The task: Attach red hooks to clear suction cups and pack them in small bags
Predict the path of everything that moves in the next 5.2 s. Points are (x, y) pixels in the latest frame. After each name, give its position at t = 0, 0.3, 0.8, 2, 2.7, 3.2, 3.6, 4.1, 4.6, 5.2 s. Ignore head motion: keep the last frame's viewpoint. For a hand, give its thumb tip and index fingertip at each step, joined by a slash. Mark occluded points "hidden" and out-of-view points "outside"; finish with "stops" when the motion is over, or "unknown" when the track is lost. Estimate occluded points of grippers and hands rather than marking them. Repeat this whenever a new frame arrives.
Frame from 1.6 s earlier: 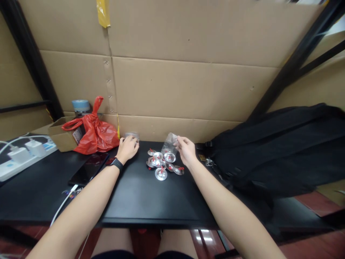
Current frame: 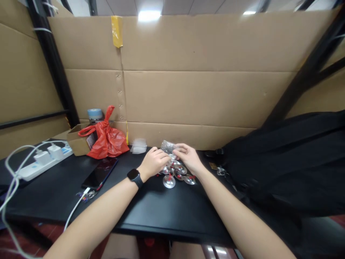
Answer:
small clear plastic bag: (168, 147) (143, 141) (139, 144) stops
clear suction cup: hidden hidden hidden (167, 153) (176, 150) (185, 159) hidden hidden hidden hidden
clear suction cup: hidden hidden hidden hidden (159, 159) (159, 159) (157, 157) (165, 159) (167, 154) (169, 156)
left hand: (169, 160)/(169, 161) (146, 148)/(146, 149) (144, 152)/(143, 149) (160, 155)/(161, 153) (160, 153)/(160, 154) (151, 160)/(160, 157) (149, 159)/(162, 156) (162, 160)/(174, 155) (160, 154)/(164, 152) (166, 158)/(165, 161)
right hand: (173, 151)/(174, 147) (179, 147)/(179, 147) (177, 152)/(178, 153) (171, 154)/(170, 153) (179, 147)/(175, 147) (187, 154)/(185, 153) (177, 154)/(175, 152) (167, 161)/(169, 156) (168, 156)/(170, 148) (166, 156)/(164, 155)

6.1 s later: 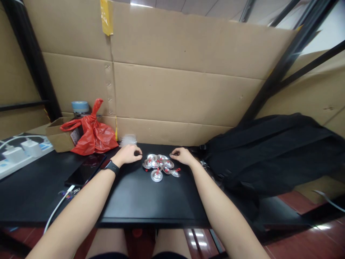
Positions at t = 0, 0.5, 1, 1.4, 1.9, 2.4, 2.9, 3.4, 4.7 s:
clear suction cup: hidden (153, 158) (153, 154) (154, 151) (150, 149) (156, 152) (173, 156) (173, 155) hidden
clear suction cup: hidden hidden hidden hidden hidden hidden (147, 163) (151, 159) (176, 151)
small red hook: hidden hidden (155, 152) (159, 151) (154, 149) (158, 152) (141, 156) hidden hidden
left hand: (142, 158)/(142, 156) (152, 156)/(152, 156) (152, 149)/(155, 150) (155, 152)/(155, 152) (153, 151)/(152, 152) (156, 152)/(156, 154) (138, 155)/(138, 156) (153, 159)/(153, 160) (136, 152)/(135, 156)
right hand: (172, 157)/(171, 156) (157, 159)/(159, 155) (154, 161)/(157, 155) (156, 156)/(160, 149) (159, 154)/(161, 146) (155, 161)/(155, 149) (174, 155)/(175, 151) (173, 152)/(173, 151) (173, 155)/(173, 150)

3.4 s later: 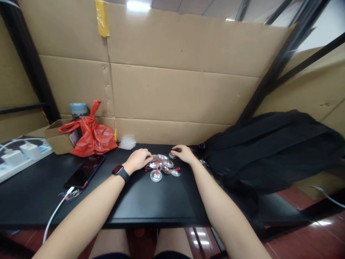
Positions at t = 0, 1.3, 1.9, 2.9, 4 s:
clear suction cup: (150, 159) (175, 151) hidden hidden hidden
clear suction cup: hidden hidden (149, 158) (155, 150) (173, 153)
left hand: (153, 159)/(153, 160) (135, 153)/(134, 156) (150, 158)/(150, 160) (152, 151)/(152, 153) (145, 158)/(148, 157)
right hand: (172, 152)/(172, 150) (173, 154)/(172, 150) (171, 154)/(169, 152) (153, 155)/(156, 147) (171, 155)/(171, 152)

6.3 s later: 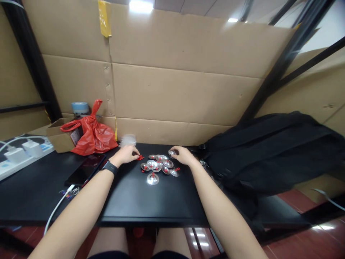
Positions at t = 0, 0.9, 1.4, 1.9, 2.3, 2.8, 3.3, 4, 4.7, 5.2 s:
clear suction cup: (144, 167) (148, 161) (153, 153) (163, 150) (158, 152) (169, 147) (172, 153) hidden hidden hidden
clear suction cup: hidden hidden hidden (148, 161) (148, 161) (148, 161) (150, 159) (154, 156) (175, 151) hidden
small red hook: (143, 170) (145, 166) (150, 153) (159, 149) (155, 152) (143, 151) hidden hidden hidden hidden
small red hook: hidden hidden hidden hidden hidden hidden hidden (152, 156) (137, 155) hidden
left hand: (138, 156)/(140, 155) (143, 162)/(143, 163) (149, 153)/(151, 151) (147, 152)/(145, 152) (155, 157)/(156, 152) (139, 153)/(139, 154) (149, 160)/(151, 163) (151, 157)/(151, 158) (135, 154)/(135, 155) (148, 158)/(156, 157)
right hand: (173, 156)/(170, 151) (167, 151)/(165, 147) (149, 160)/(149, 148) (159, 155)/(159, 146) (156, 159)/(155, 147) (166, 152)/(166, 145) (172, 157)/(171, 154) (155, 160)/(154, 148) (172, 154)/(173, 151) (171, 157)/(168, 154)

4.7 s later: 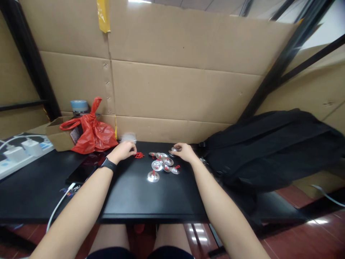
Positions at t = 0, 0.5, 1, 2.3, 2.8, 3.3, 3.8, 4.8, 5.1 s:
clear suction cup: (152, 154) (152, 154) (152, 155) (154, 148) (160, 150) (171, 146) (174, 153) hidden hidden
small red hook: hidden hidden (152, 155) (152, 149) (155, 150) (138, 152) hidden hidden hidden
left hand: (135, 152)/(135, 153) (148, 156)/(156, 155) (152, 156)/(151, 157) (151, 151)/(152, 151) (154, 153)/(153, 151) (138, 151)/(137, 152) (145, 154)/(147, 154) (152, 149)/(152, 152) (154, 153)/(154, 153)
right hand: (172, 152)/(174, 149) (172, 155)/(169, 152) (176, 158)/(171, 154) (154, 160)/(152, 145) (153, 158)/(152, 147) (167, 152)/(168, 147) (171, 156)/(172, 153) (156, 153)/(156, 144) (153, 157)/(153, 147)

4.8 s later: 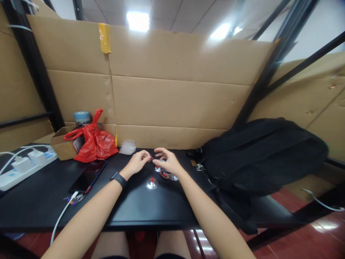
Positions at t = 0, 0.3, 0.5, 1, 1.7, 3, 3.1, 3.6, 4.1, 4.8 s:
clear suction cup: (153, 159) (157, 159) (164, 153) (172, 160) hidden hidden hidden hidden hidden hidden
clear suction cup: hidden hidden hidden (158, 162) (160, 161) (155, 160) (155, 161) (173, 155) (172, 159) hidden
small red hook: (151, 159) (153, 159) (143, 157) (139, 161) hidden hidden hidden hidden hidden hidden
small red hook: hidden hidden hidden hidden hidden (151, 159) (151, 161) (136, 158) hidden hidden
left hand: (151, 157)/(151, 159) (152, 160)/(152, 160) (142, 158)/(143, 157) (138, 162)/(137, 162) (140, 163)/(141, 161) (151, 160)/(151, 161) (150, 162)/(151, 162) (135, 158)/(136, 159) (138, 160)/(139, 161) (144, 158)/(146, 158)
right hand: (154, 161)/(154, 152) (152, 165)/(152, 155) (160, 157)/(162, 151) (170, 161)/(171, 160) (157, 167)/(155, 161) (151, 166)/(151, 155) (151, 167)/(150, 157) (170, 159)/(171, 154) (169, 161)/(168, 158) (156, 157)/(157, 157)

